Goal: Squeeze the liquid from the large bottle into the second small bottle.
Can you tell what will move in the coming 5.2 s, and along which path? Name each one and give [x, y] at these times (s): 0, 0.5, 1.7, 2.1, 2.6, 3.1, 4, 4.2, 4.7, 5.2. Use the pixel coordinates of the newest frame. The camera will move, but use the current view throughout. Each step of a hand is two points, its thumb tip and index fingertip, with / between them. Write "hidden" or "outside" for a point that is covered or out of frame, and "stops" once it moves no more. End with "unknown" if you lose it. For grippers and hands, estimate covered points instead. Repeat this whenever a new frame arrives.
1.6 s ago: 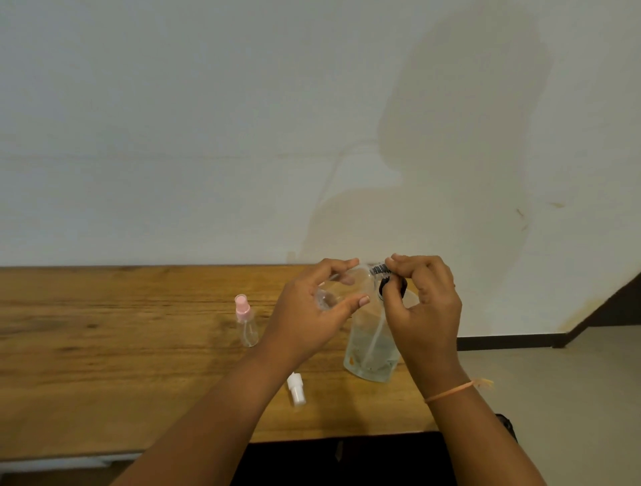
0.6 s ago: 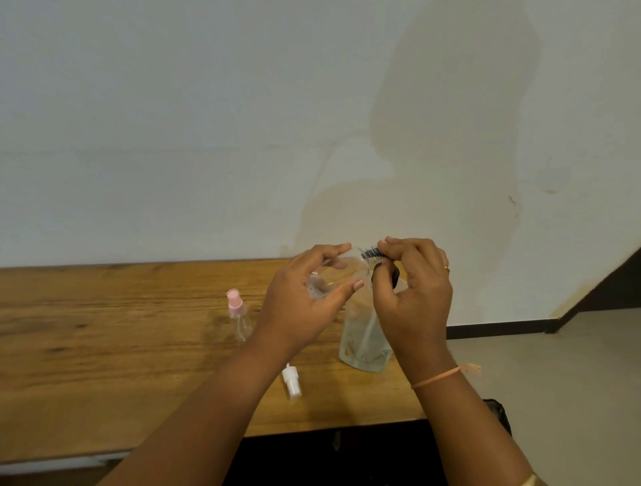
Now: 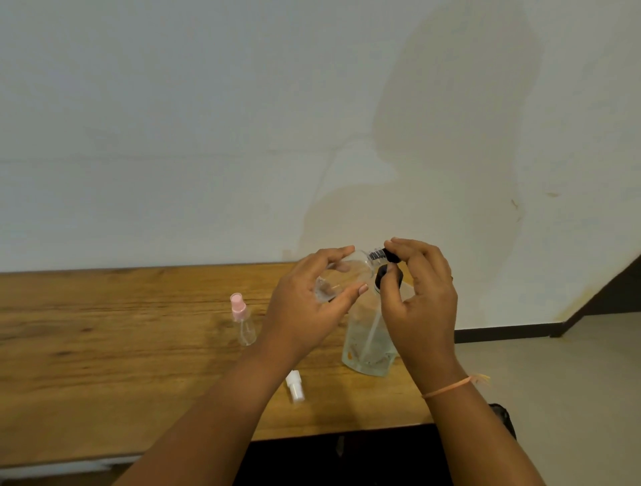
left hand: [366, 286]/[353, 245] [363, 290]/[357, 254] [367, 289]/[357, 254] [370, 286]/[359, 244] [364, 288]/[359, 257] [368, 285]/[357, 244] [369, 287]/[358, 246] [370, 288]/[356, 240] [364, 291]/[356, 256] [366, 288]/[355, 244]
right hand: [394, 264]/[385, 242] [398, 271]/[385, 255] [389, 267]/[382, 257] [401, 260]/[391, 238] [403, 264]/[385, 253] [396, 265]/[385, 243] [397, 264]/[386, 238] [395, 262]/[388, 244] [401, 269]/[385, 252] [397, 265]/[383, 241]

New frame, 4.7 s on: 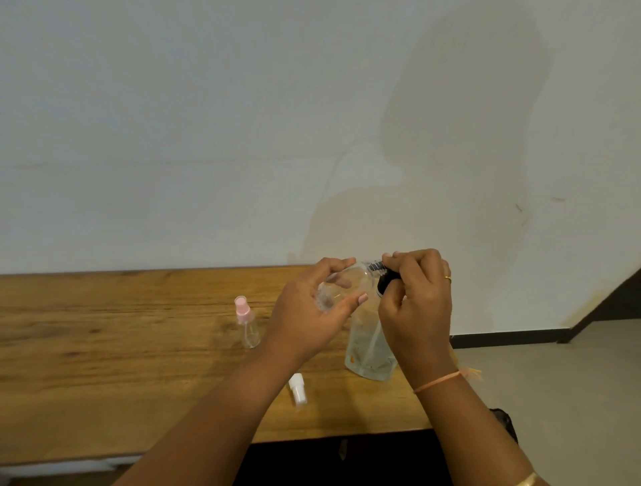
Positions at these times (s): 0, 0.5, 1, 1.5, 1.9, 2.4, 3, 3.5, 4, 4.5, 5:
left hand: [366, 295]/[358, 260] [368, 292]/[358, 248] [367, 293]/[362, 256] [368, 291]/[357, 247] [368, 290]/[357, 249] [365, 292]/[356, 253] [372, 289]/[360, 246] [372, 295]/[357, 255] [370, 293]/[354, 247] [369, 289]/[355, 244] [372, 294]/[356, 253]
right hand: [403, 274]/[387, 256] [399, 270]/[385, 246] [406, 270]/[386, 256] [396, 262]/[386, 242] [396, 263]/[385, 247] [394, 272]/[384, 257] [401, 269]/[384, 250] [403, 281]/[383, 255] [405, 277]/[385, 252] [404, 276]/[384, 248] [402, 281]/[385, 253]

